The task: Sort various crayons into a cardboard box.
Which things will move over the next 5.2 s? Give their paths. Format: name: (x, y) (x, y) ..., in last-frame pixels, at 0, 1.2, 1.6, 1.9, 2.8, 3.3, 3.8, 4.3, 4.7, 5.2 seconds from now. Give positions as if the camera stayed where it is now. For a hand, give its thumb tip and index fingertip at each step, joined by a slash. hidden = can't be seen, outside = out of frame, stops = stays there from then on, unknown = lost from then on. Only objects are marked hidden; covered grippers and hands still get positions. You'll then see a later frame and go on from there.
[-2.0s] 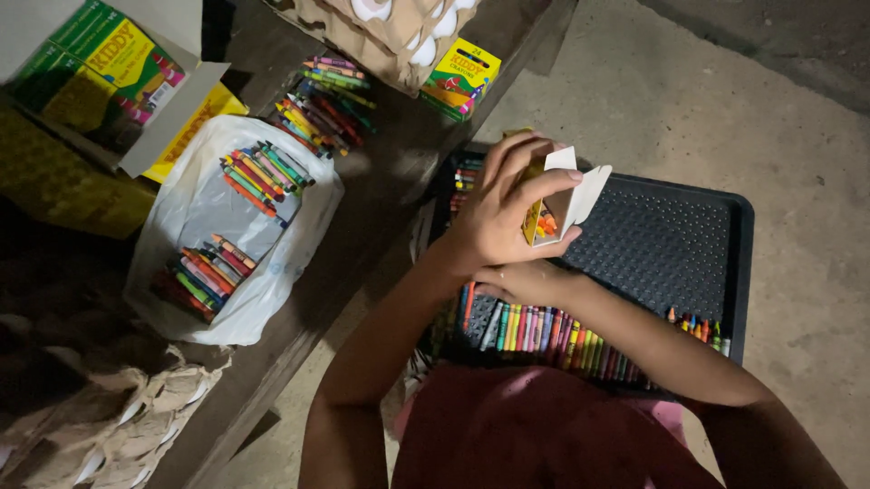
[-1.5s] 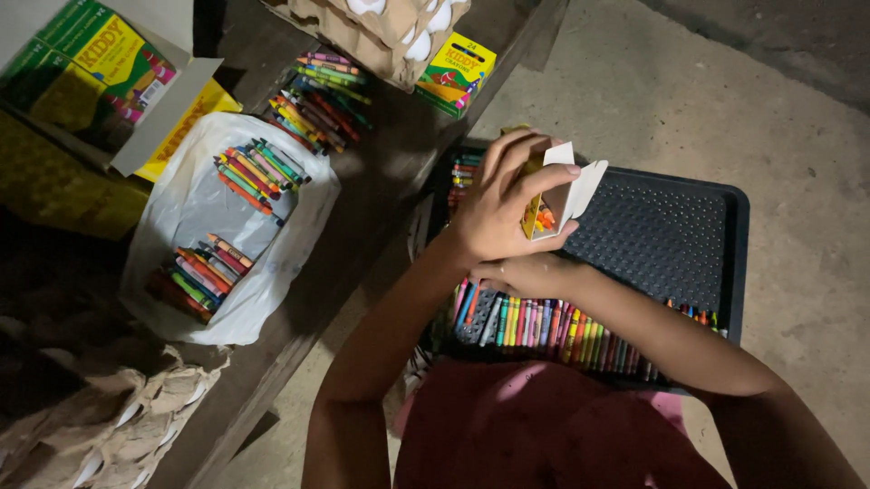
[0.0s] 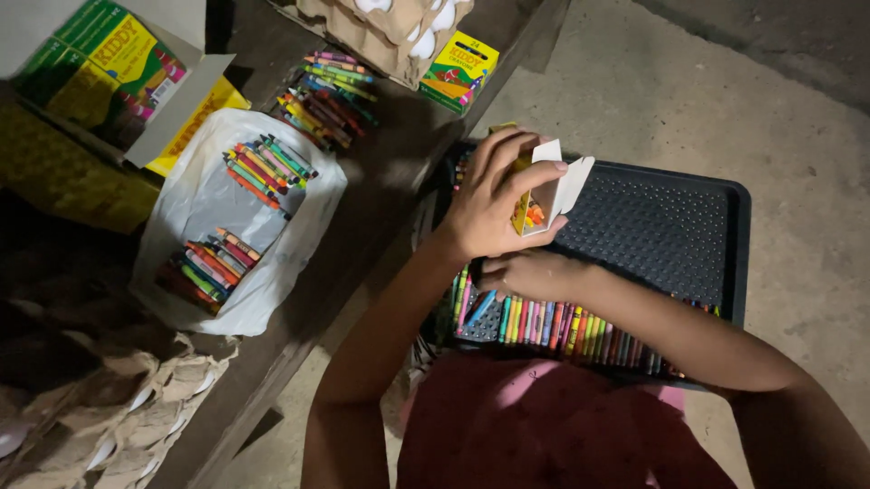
small open yellow crayon box: (536, 198) (546, 199) (541, 196) (540, 192) (542, 191) (544, 194) (553, 208) (565, 212) (563, 215) (561, 218)
bunch of blue and orange crayons: (480, 306) (509, 285) (584, 258) (575, 214) (562, 209) (565, 219) (569, 230) hidden hidden hidden
left hand: (560, 219)/(558, 164) (567, 220)/(566, 168) (565, 215)/(557, 161) (561, 222)/(563, 163) (574, 208)/(566, 162) (561, 203)/(577, 167) (573, 227)/(582, 186) (598, 240)/(595, 190) (593, 239)/(591, 199) (585, 243)/(588, 205)
right hand: (499, 299)/(487, 289) (544, 282)/(523, 261) (613, 261)/(604, 243) (621, 242)/(608, 198) (614, 257)/(590, 201) (598, 256)/(573, 211) (601, 272)/(587, 237) (596, 261)/(598, 237) (596, 268)/(594, 239) (592, 260)/(595, 238)

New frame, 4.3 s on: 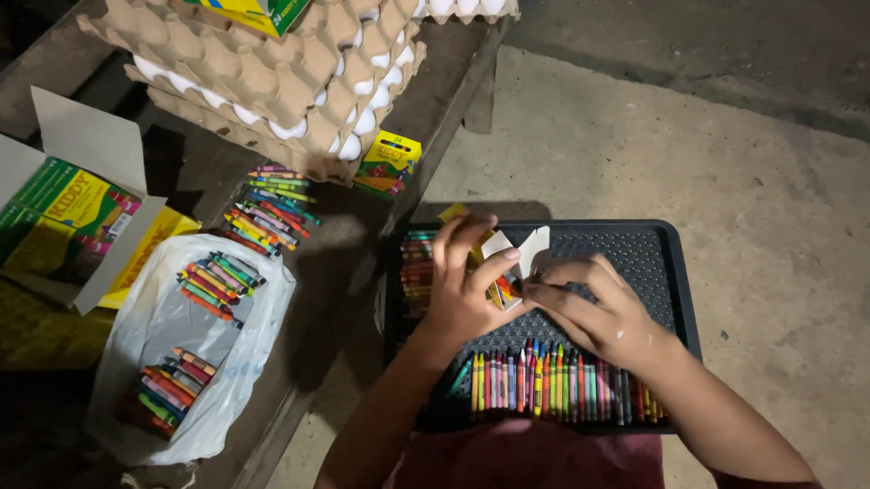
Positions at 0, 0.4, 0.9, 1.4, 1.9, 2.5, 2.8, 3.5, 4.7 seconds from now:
small open yellow crayon box: (498, 269) (498, 271) (499, 273) (501, 275) (501, 273) (459, 266) (447, 271) (447, 279) (456, 279)
left hand: (539, 286)/(512, 248) (536, 285)/(513, 256) (531, 290)/(513, 261) (537, 298)/(521, 261) (532, 292)/(521, 258) (493, 273)/(464, 248) (481, 272)/(446, 250) (486, 280)/(447, 259) (492, 278)/(453, 257)
right hand: (538, 309)/(528, 289) (538, 316)/(525, 291) (533, 308)/(525, 291) (534, 309)/(524, 294) (528, 305)/(516, 288) (519, 319)/(525, 305) (490, 377)/(480, 367) (476, 373)/(455, 365) (474, 362)/(454, 352)

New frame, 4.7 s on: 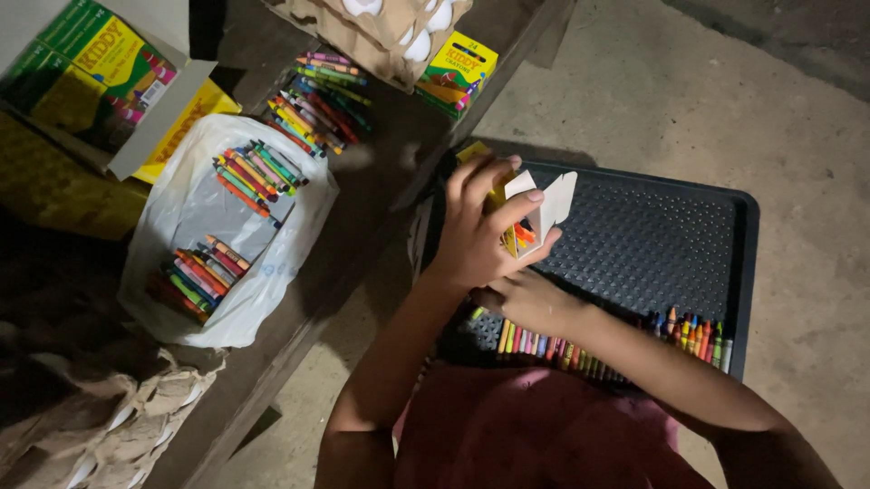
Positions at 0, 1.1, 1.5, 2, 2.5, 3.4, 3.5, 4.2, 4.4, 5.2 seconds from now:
small open yellow crayon box: (521, 219) (540, 215) (539, 216) (540, 213) (549, 221) (553, 231) (553, 231) (530, 221) (498, 211) (487, 215)
bunch of pink, lime and teal crayons: (478, 312) (563, 223) (564, 226) (566, 230) (567, 234) hidden hidden hidden hidden hidden
left hand: (554, 227)/(532, 193) (558, 234)/(557, 178) (551, 235)/(566, 182) (556, 247)/(565, 181) (577, 248)/(575, 187) (582, 256)/(581, 210) (581, 255)/(580, 213) (548, 234)/(549, 196) (531, 224)/(511, 184) (521, 227)/(497, 187)
right hand: (496, 310)/(477, 296) (608, 251)/(594, 198) (587, 259)/(577, 210) (582, 267)/(569, 233) (579, 266)/(582, 246) (576, 268)/(583, 250) (579, 271)/(578, 248) (562, 267)/(568, 254) (521, 288)/(523, 275) (437, 330)/(439, 321)

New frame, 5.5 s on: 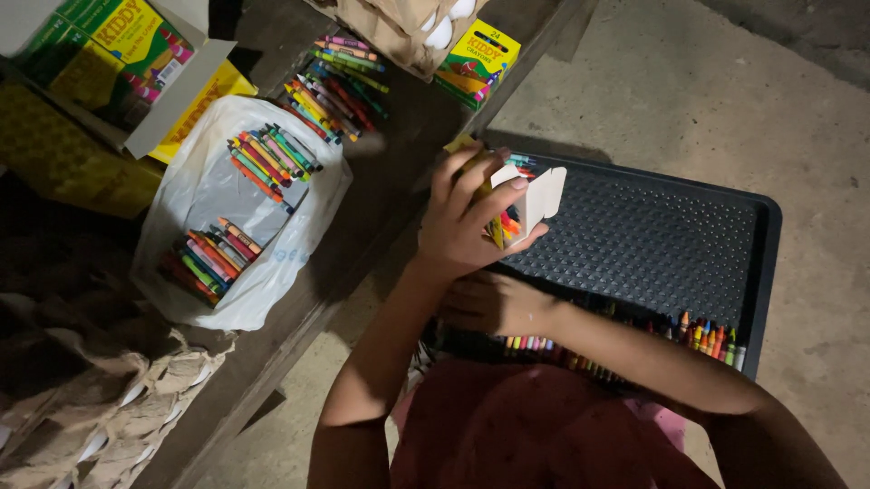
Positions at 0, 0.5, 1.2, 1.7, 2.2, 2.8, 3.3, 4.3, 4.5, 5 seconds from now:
small open yellow crayon box: (507, 209) (511, 213) (521, 209) (526, 209) (543, 215) (557, 214) (556, 218) (564, 231) stops
bunch of green crayons: hidden (444, 324) (446, 325) (498, 297) (568, 260) (592, 213) hidden hidden hidden hidden
left hand: (542, 221)/(521, 180) (545, 226)/(527, 184) (552, 227)/(537, 180) (560, 229)/(541, 179) (563, 232)/(560, 180) (575, 233)/(575, 171) (566, 225)/(587, 184) (588, 248)/(591, 197) (589, 253)/(591, 199) (583, 265)/(593, 206)
right hand: (467, 325)/(445, 317) (470, 313)/(453, 303) (471, 315)/(455, 303) (496, 317)/(473, 299) (594, 266)/(586, 240) (634, 263)/(632, 214) (602, 277)/(591, 222) (588, 265)/(595, 241) (593, 263)/(599, 241) (596, 279)/(596, 262)

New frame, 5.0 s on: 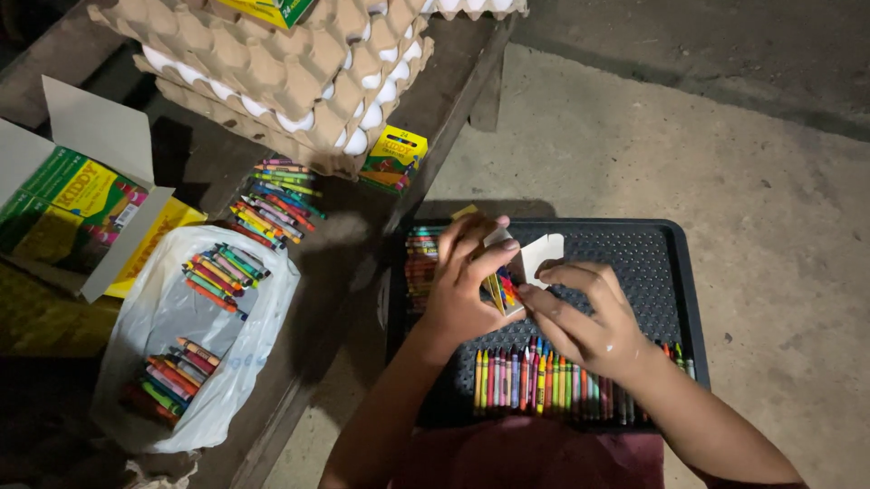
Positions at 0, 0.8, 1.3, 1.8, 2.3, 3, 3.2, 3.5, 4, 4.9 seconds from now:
small open yellow crayon box: (503, 273) (501, 277) (470, 267) (460, 267) (462, 269) (465, 268) (467, 267) (468, 271) (476, 277) (489, 275)
bunch of mint, white and lavender crayons: hidden hidden hidden hidden hidden hidden (440, 372) (446, 374) (535, 283) (516, 263)
left hand: (529, 295)/(510, 244) (534, 296)/(510, 247) (511, 278)/(470, 238) (502, 278)/(458, 236) (502, 281)/(459, 238) (505, 281)/(461, 237) (506, 280)/(464, 237) (508, 283)/(469, 240) (512, 292)/(471, 236) (527, 285)/(480, 230)
right hand: (537, 305)/(527, 291) (532, 315)/(524, 300) (487, 351)/(471, 341) (468, 322)/(450, 309) (450, 342)/(433, 312) (457, 353)/(446, 340) (461, 352)/(450, 332) (479, 362)/(457, 352) (583, 278)/(567, 265) (577, 289)/(538, 241)

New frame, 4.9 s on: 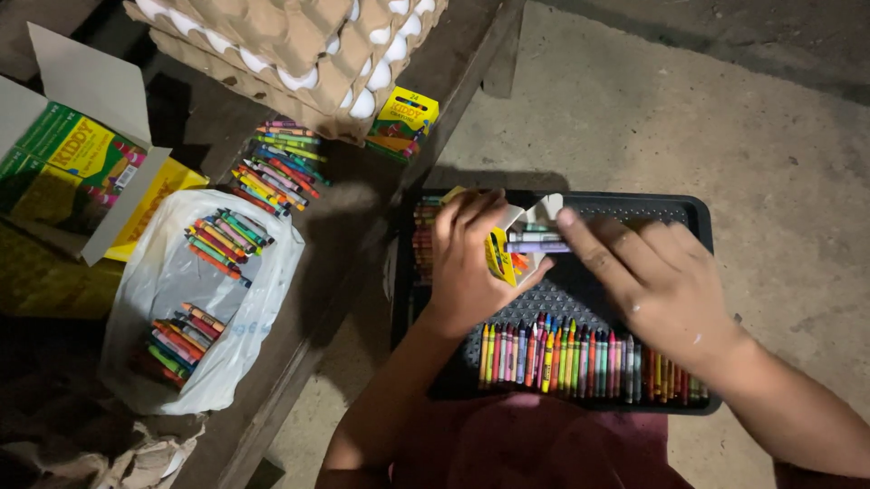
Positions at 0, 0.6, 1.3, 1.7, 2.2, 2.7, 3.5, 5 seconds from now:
small open yellow crayon box: (507, 250) (505, 244) (507, 243) (508, 246) (513, 249) (514, 252) (526, 263) (506, 262)
left hand: (545, 261)/(501, 203) (528, 259)/(498, 198) (540, 263)/(498, 199) (554, 265)/(502, 199) (548, 267)/(506, 200) (551, 276)/(512, 206) (562, 283)/(529, 218) (534, 280)/(508, 221)
right hand: (601, 268)/(565, 215) (617, 282)/(581, 226) (600, 255)/(552, 240) (589, 265)/(579, 237) (606, 262)/(556, 226) (593, 268)/(543, 236) (567, 284)/(551, 254) (550, 290)/(548, 263)

